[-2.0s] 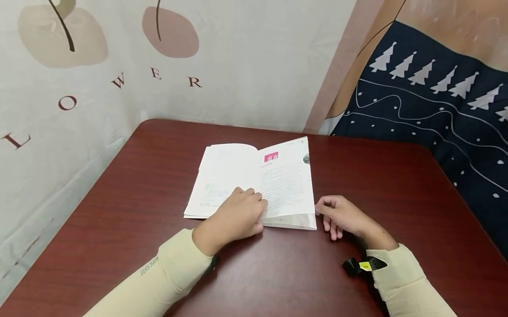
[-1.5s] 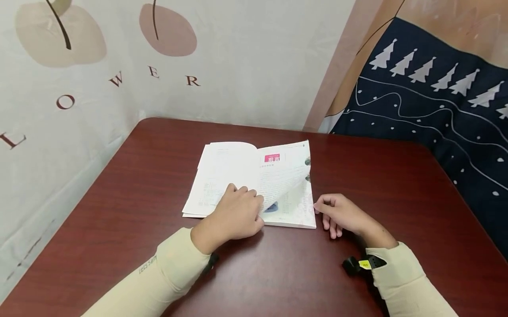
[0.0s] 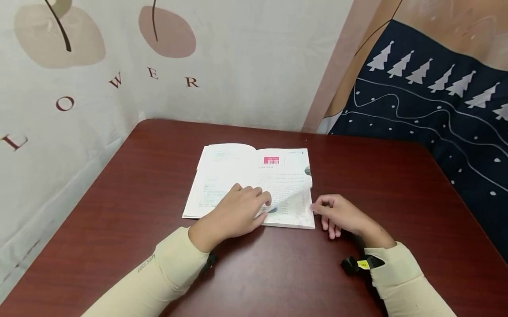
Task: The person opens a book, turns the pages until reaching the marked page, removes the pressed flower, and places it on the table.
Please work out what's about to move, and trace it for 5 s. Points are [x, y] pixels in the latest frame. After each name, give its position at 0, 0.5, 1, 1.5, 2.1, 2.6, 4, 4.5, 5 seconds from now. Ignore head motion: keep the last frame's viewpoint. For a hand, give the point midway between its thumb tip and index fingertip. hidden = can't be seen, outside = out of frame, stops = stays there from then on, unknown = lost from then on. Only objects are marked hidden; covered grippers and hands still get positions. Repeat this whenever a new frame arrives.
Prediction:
left hand: [258, 210] [261, 194] [259, 185] [258, 197] [255, 206] [253, 203] unknown

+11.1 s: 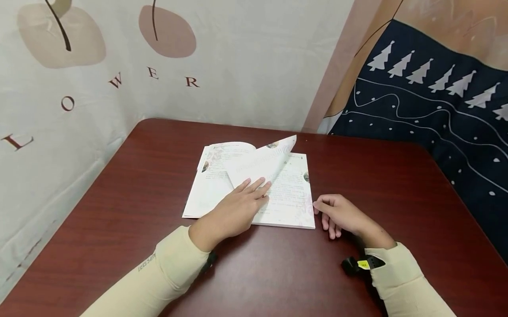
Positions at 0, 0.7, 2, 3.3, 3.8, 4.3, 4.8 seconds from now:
left hand: [254, 203] [258, 206] [261, 210] [262, 210] [264, 214] [264, 211] [260, 208]

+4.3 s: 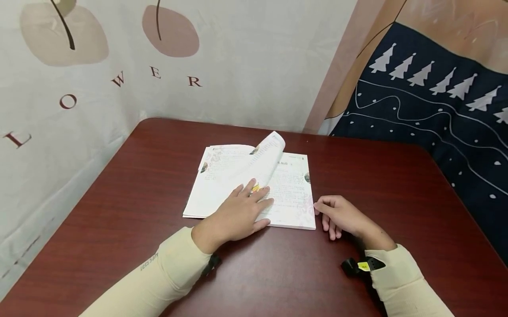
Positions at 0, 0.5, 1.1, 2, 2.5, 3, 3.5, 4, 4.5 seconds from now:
left hand: [264, 211] [260, 208] [262, 210] [264, 210] [266, 205] [267, 200] [266, 201] [262, 206] [260, 208]

